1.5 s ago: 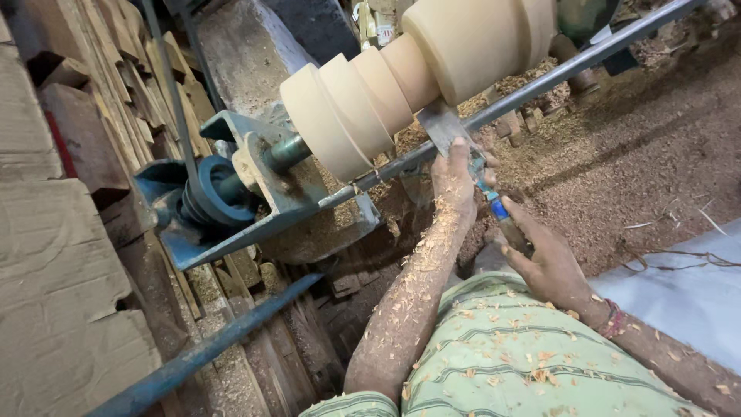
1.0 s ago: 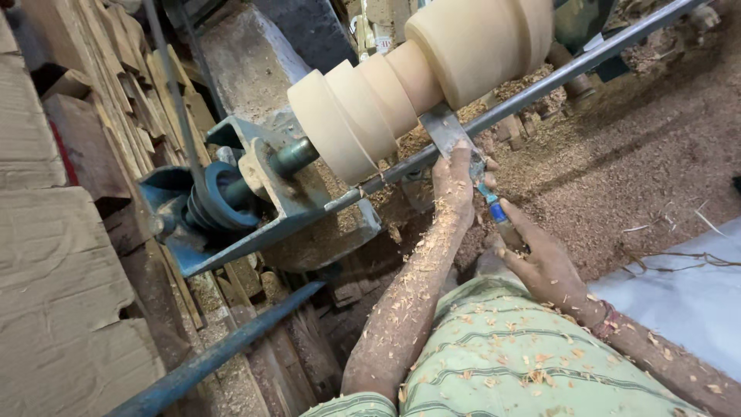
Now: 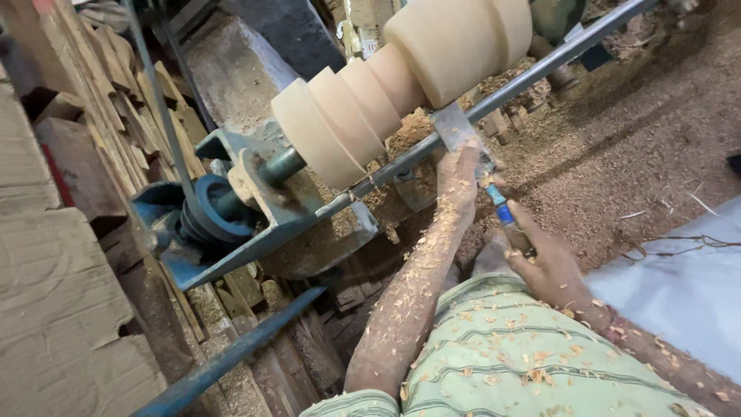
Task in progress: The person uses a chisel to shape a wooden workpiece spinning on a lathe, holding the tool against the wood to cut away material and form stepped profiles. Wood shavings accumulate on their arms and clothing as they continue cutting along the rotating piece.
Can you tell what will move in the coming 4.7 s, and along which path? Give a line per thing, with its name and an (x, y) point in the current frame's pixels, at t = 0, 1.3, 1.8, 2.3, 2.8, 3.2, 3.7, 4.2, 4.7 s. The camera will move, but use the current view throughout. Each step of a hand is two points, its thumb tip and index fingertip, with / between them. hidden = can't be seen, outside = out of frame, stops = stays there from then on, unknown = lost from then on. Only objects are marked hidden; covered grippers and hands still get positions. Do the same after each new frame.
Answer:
wide flat chisel with blue-banded handle: (489, 185) (485, 194) (509, 181) (500, 180) (481, 191) (472, 181) (462, 187) (455, 190) (451, 193)
left hand: (472, 143)/(485, 147) (463, 157)/(477, 162) (486, 141)/(498, 145) (481, 140)/(490, 138) (461, 150)/(471, 149) (450, 138)/(459, 142) (441, 144)/(451, 148) (437, 147)/(449, 146) (435, 150)/(446, 152)
right hand: (510, 256)/(516, 202) (518, 261)/(515, 210) (535, 247)/(536, 194) (524, 249)/(527, 194) (506, 255)/(507, 203) (498, 244)/(497, 193) (481, 253)/(484, 202) (469, 258)/(475, 204) (465, 266)/(471, 210)

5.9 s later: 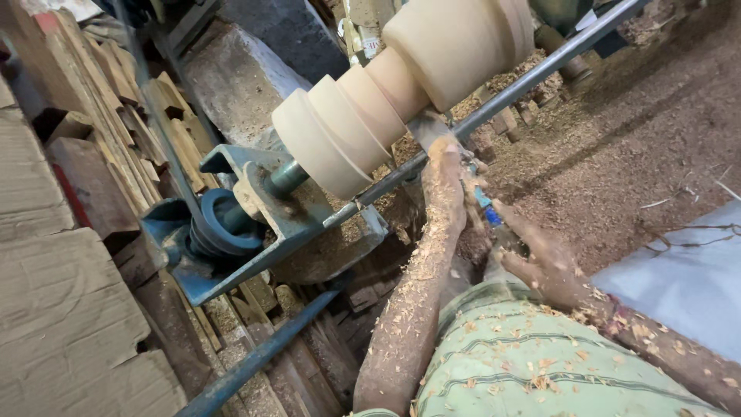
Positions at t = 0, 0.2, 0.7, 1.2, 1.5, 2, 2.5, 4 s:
wide flat chisel with blue-banded handle: (477, 191) (482, 187) (470, 193) (469, 194) (508, 226) (536, 245) (493, 201) (464, 196)
left hand: (450, 147)/(461, 145) (455, 145)/(466, 139) (448, 149)/(459, 152) (446, 148)/(457, 148) (455, 192)/(472, 196) (459, 209)/(491, 206) (458, 163)/(479, 162) (444, 148)/(460, 155)
right hand: (503, 259)/(499, 205) (511, 253)/(505, 198) (493, 262)/(493, 204) (487, 260)/(489, 205) (547, 283)/(540, 234) (576, 291)/(564, 243) (533, 271)/(524, 216) (486, 270)/(489, 211)

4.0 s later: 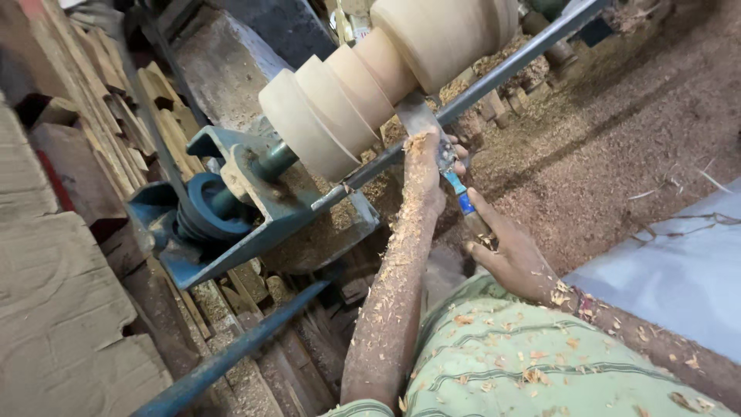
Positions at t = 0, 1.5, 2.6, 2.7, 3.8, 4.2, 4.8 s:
wide flat chisel with blue-banded handle: (452, 176) (463, 167) (525, 227) (520, 222) (453, 175) (476, 187) (470, 181)
left hand: (431, 129)/(448, 136) (446, 126)/(457, 131) (447, 183)/(493, 189) (448, 178)/(491, 184) (433, 137)/(448, 143) (450, 152)/(468, 164) (448, 147)/(465, 151)
right hand: (472, 248)/(476, 190) (488, 236)/(491, 180) (560, 274)/(551, 229) (553, 271)/(546, 224) (476, 247)/(477, 190) (511, 257)/(505, 204) (502, 251)/(501, 196)

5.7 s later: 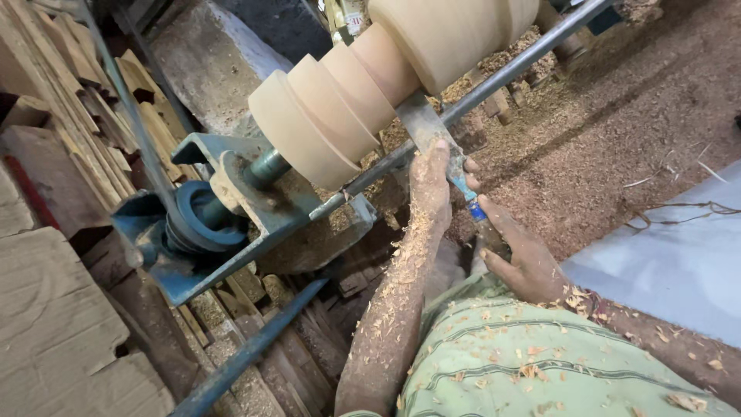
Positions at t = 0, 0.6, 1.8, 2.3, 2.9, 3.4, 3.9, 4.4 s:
wide flat chisel with blue-banded handle: (461, 183) (461, 185) (472, 176) (466, 178) (464, 172) (501, 221) (500, 227) (511, 227)
left hand: (440, 143)/(454, 151) (439, 144)/(453, 150) (451, 137)/(462, 139) (446, 138)/(457, 140) (444, 132)/(455, 130) (468, 208)/(480, 204) (468, 230)/(481, 224) (478, 233)/(489, 226)
right hand: (485, 255)/(484, 200) (485, 257)/(485, 199) (502, 245)/(499, 185) (492, 249)/(491, 189) (491, 242)/(490, 184) (544, 273)/(535, 219) (564, 261)/(539, 223) (573, 253)/(544, 207)

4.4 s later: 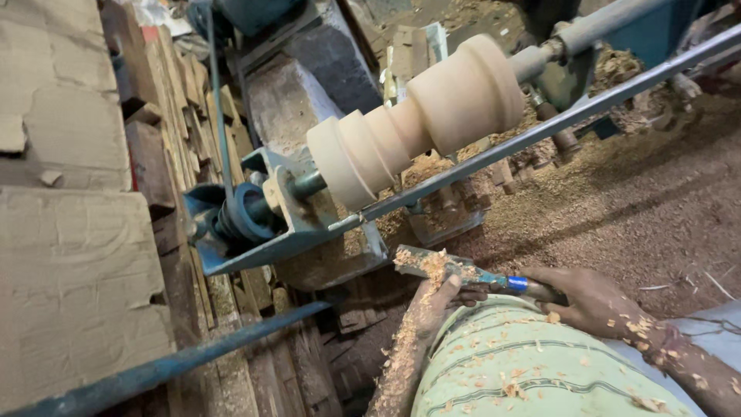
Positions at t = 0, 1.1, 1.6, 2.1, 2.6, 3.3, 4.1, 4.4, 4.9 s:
wide flat chisel with blue-banded handle: (487, 278) (481, 240) (455, 227) (458, 229) (478, 240) (500, 279) (451, 229) (455, 231) (477, 250)
left hand: (456, 274)/(469, 274) (460, 206)/(475, 210) (440, 188)/(456, 197) (447, 190)/(458, 196) (458, 211)/(466, 217) (417, 223)/(459, 231) (437, 193)/(452, 202) (440, 193)/(452, 201) (457, 216)/(470, 221)
right hand: (539, 313)/(520, 267) (505, 307)/(511, 255) (465, 295)/(475, 242) (468, 296)/(477, 245) (499, 310)/(509, 261) (533, 333)/(528, 284) (459, 298)/(470, 246) (464, 301)/(477, 249) (495, 317)/(500, 267)

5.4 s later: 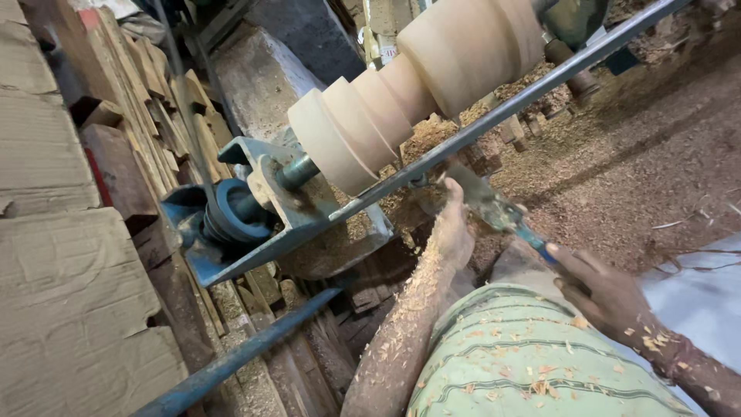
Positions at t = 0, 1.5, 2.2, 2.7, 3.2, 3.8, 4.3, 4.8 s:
wide flat chisel with blue-banded handle: (526, 234) (485, 193) (501, 199) (490, 193) (489, 193) (496, 204) (489, 193) (486, 190)
left hand: (451, 182)/(499, 196) (464, 151)/(477, 160) (462, 162)/(496, 169) (465, 155)/(486, 162) (467, 155)/(483, 158) (474, 173)/(489, 173) (466, 154)/(478, 156) (467, 154)/(482, 160)
right hand: (556, 290)/(550, 242) (510, 261)/(512, 208) (535, 269)/(534, 217) (519, 262)/(518, 205) (515, 262)/(516, 208) (525, 271)/(525, 219) (515, 259)/(513, 203) (513, 262)/(513, 208)

